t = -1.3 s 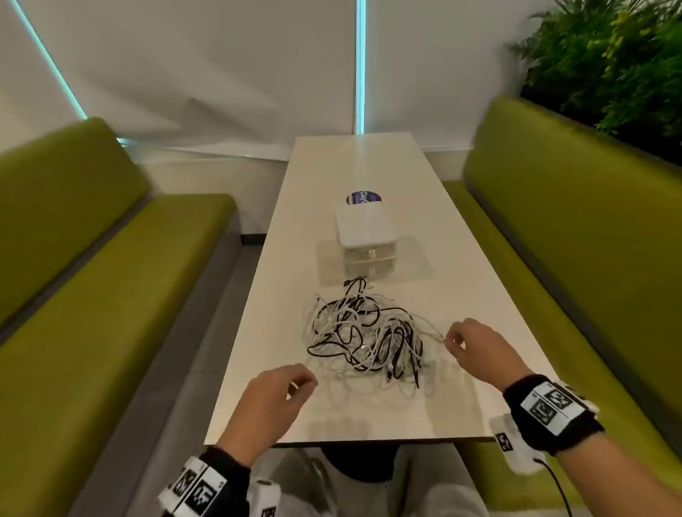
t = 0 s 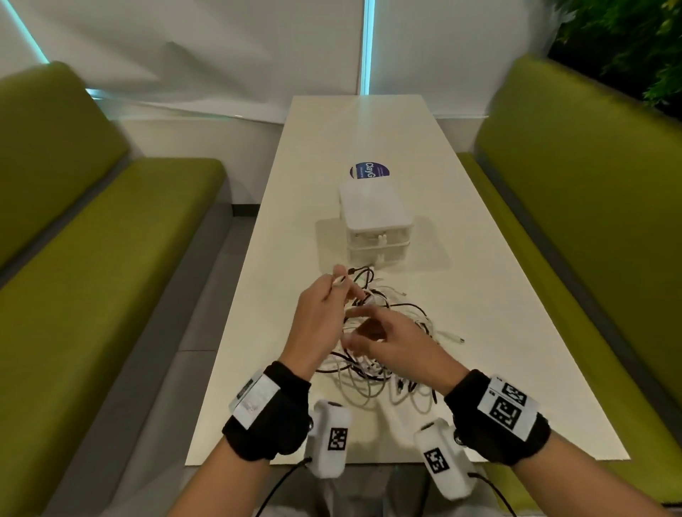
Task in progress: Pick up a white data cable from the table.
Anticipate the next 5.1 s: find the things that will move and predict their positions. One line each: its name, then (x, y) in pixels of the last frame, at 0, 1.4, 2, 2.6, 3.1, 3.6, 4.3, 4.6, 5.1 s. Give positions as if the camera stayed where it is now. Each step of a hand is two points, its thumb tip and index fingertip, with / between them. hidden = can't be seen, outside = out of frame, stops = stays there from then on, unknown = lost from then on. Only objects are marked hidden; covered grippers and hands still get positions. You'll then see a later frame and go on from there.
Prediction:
white data cable: (343, 286) (353, 244) (286, 334) (354, 305) (282, 291) (356, 313) (287, 262) (314, 262) (344, 267)
tangle of black and white cables: (382, 341) (384, 290) (368, 302) (375, 303) (371, 305) (372, 303) (358, 315) (373, 316) (380, 319)
left hand: (343, 268)/(361, 295) (328, 256)/(360, 270) (258, 275)/(267, 312) (355, 299)/(370, 298) (287, 274)/(289, 307) (362, 314)/(352, 331) (297, 253)/(315, 261) (322, 255)/(342, 261) (368, 273)/(361, 289)
right hand: (340, 335)/(343, 315) (398, 232)/(397, 233) (350, 329)/(378, 356) (345, 327)/(363, 340) (363, 324)/(387, 341) (354, 323)/(364, 347) (369, 284)/(373, 314) (373, 301)/(382, 326) (363, 277)/(364, 296)

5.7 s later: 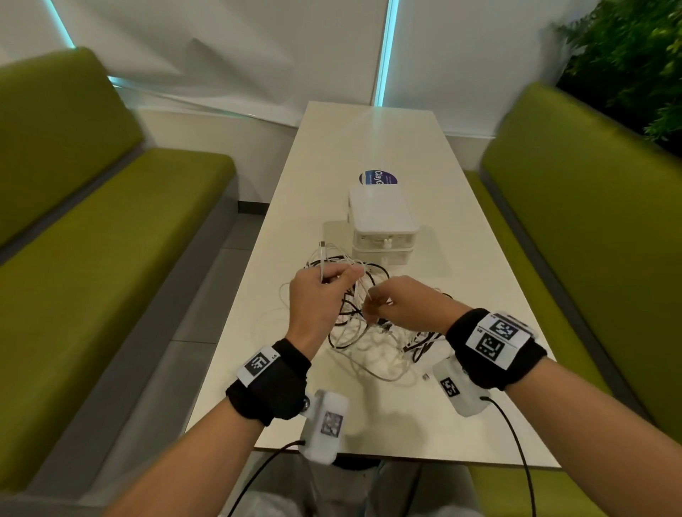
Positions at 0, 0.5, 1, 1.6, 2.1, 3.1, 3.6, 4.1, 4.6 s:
white data cable: (323, 267) (304, 268) (323, 294) (288, 257) (344, 293) (345, 290) (324, 284) (312, 271) (303, 267)
left hand: (362, 264)/(365, 272) (329, 260)/(335, 267) (369, 294)/(368, 307) (322, 252)/(331, 263) (372, 295)/(373, 302) (373, 298)/(367, 315) (353, 280)/(350, 296) (343, 263)/(348, 275) (338, 262)/(337, 274)
right hand: (368, 308)/(372, 321) (373, 294)/(373, 308) (373, 313)/(371, 325) (372, 316)/(382, 330) (381, 323)/(376, 333) (376, 330)/(368, 327) (368, 344)/(368, 297) (382, 350)/(384, 346) (404, 324)/(394, 331)

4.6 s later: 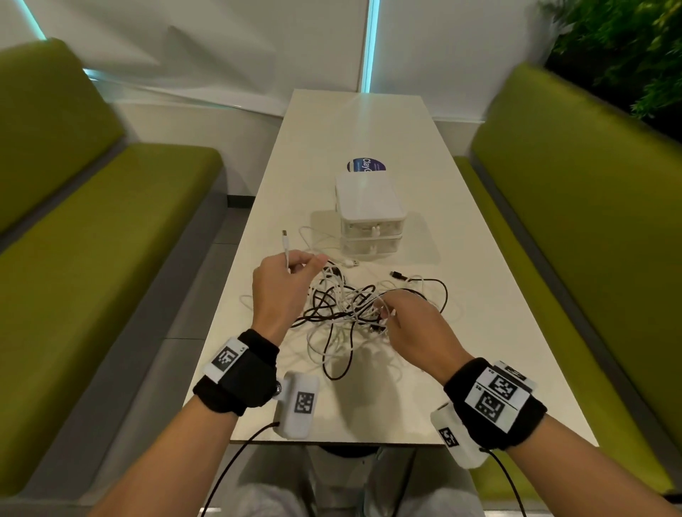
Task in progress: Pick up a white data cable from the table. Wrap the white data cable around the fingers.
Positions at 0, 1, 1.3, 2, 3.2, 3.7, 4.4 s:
white data cable: (287, 257) (176, 311) (177, 256) (216, 279) (191, 273) (150, 342) (242, 239)
tangle of black and white cables: (357, 309) (350, 298) (350, 296) (353, 302) (359, 307) (357, 306) (359, 318)
left hand: (323, 251)/(322, 263) (161, 258)/(159, 272) (174, 251)/(168, 271) (188, 281)/(192, 279) (152, 296)/(149, 306) (102, 335)/(102, 347) (245, 224)/(277, 246)
right hand: (392, 311)/(382, 318) (233, 278)/(231, 283) (276, 278)/(271, 269) (295, 293)/(297, 303) (288, 306)/(300, 315) (278, 307)/(280, 315) (278, 278)/(274, 281)

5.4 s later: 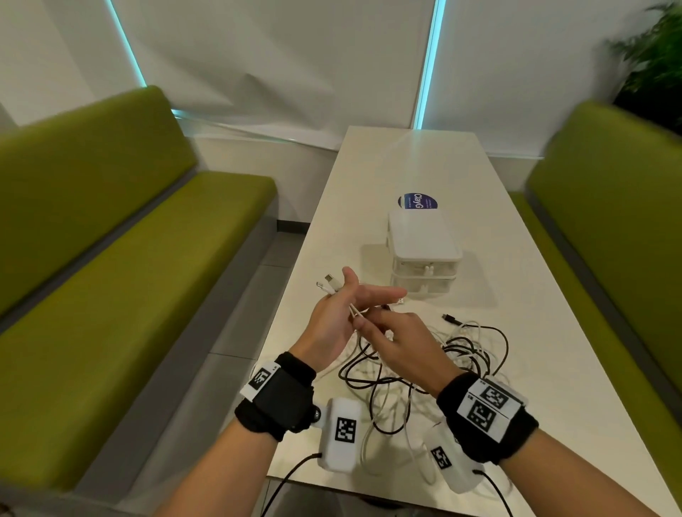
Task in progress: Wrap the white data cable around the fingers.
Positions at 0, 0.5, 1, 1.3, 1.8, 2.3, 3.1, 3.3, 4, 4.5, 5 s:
white data cable: (341, 293) (342, 302) (289, 282) (372, 319) (312, 277) (377, 323) (377, 315) (392, 339) (320, 279) (401, 337) (365, 299)
tangle of black and white cables: (421, 373) (421, 373) (421, 373) (408, 367) (402, 371) (407, 374) (408, 374) (409, 379) (405, 365) (412, 374) (408, 375)
left hand: (347, 267)/(396, 297) (363, 278)/(397, 309) (300, 254)/(324, 305) (385, 312)/(397, 317) (322, 262)/(329, 296) (382, 318)/(393, 312) (380, 313)/(397, 296) (395, 343)/(408, 307) (316, 280)/(333, 283) (386, 336)/(403, 319) (347, 294)/(362, 307)
right hand: (356, 321)/(357, 339) (354, 335)/(363, 349) (367, 326)/(391, 342) (389, 319)/(393, 335) (381, 337)/(400, 363) (381, 333)/(385, 354) (395, 335)/(404, 354) (405, 347)/(402, 352) (416, 318)/(431, 340) (419, 341)/(410, 346) (411, 326)/(424, 350)

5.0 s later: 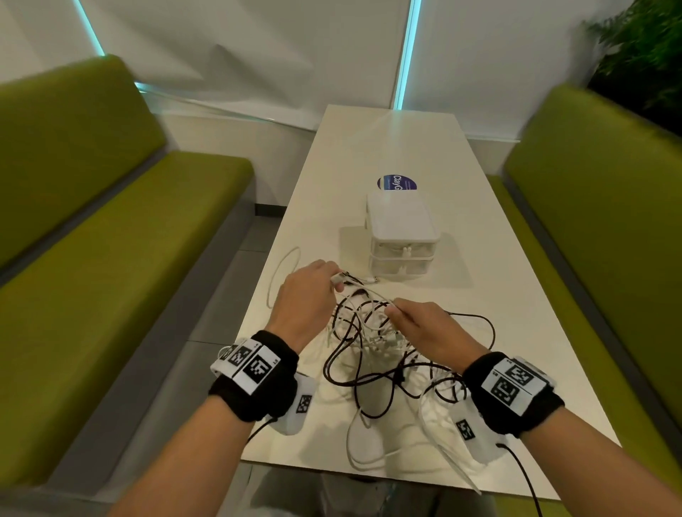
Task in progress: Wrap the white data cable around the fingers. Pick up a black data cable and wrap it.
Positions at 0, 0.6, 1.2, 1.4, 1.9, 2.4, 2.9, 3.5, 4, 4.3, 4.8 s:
white data cable: (341, 280) (363, 304) (317, 280) (277, 270) (196, 267) (224, 275) (278, 291) (296, 283) (298, 289) (303, 286) (310, 281)
tangle of black and white cables: (384, 355) (388, 357) (373, 355) (369, 351) (356, 355) (347, 352) (351, 351) (368, 362) stops
left hand: (322, 276)/(339, 289) (345, 299)/(363, 295) (305, 284)/(323, 278) (260, 275)/(274, 265) (178, 274)/(185, 277) (216, 287)/(236, 269) (285, 279)/(307, 296) (301, 266)/(338, 283) (310, 273)/(341, 278) (317, 278)/(342, 282) (308, 270)/(319, 282)
right hand: (387, 307)/(400, 330) (386, 320)/(393, 335) (372, 325)/(366, 303) (366, 327)/(365, 313) (361, 319)/(357, 318) (333, 310)/(315, 304) (323, 298)/(325, 304) (324, 302)/(309, 292) (321, 313)/(307, 314) (317, 310)/(312, 321) (322, 300)/(317, 308)

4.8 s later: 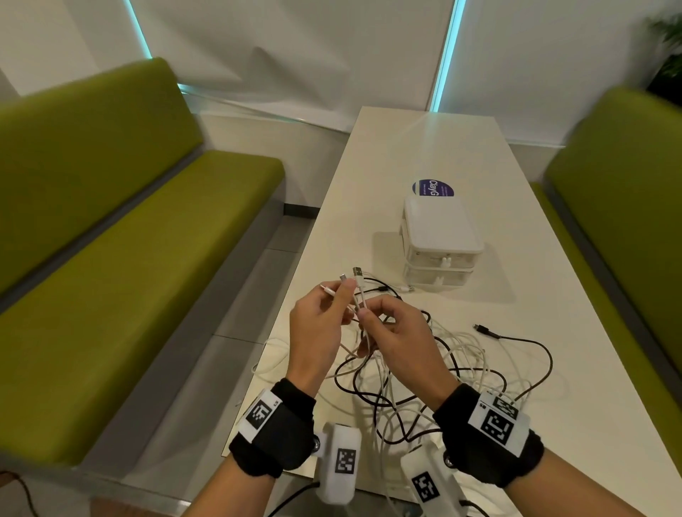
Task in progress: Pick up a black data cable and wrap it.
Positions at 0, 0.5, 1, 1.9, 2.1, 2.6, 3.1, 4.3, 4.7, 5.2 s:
white data cable: (350, 290) (346, 291) (332, 305) (284, 280) (319, 283) (282, 261) (369, 324) (340, 311) (327, 294) (361, 310)
left hand: (348, 279)/(359, 292) (358, 291)/(381, 292) (373, 290)/(405, 309) (292, 247)/(322, 296) (343, 258)/(367, 301) (301, 238)/(314, 281) (386, 312)/(389, 332) (355, 299)/(350, 326) (332, 282)/(351, 270) (347, 312)/(368, 320)
right hand: (362, 311)/(356, 319) (362, 314)/(346, 314) (357, 323)/(353, 345) (366, 324)/(380, 347) (385, 313)/(395, 334) (392, 316)/(420, 352) (369, 333)/(387, 355) (387, 336)/(424, 359) (388, 329)/(423, 356) (391, 324)/(399, 352)

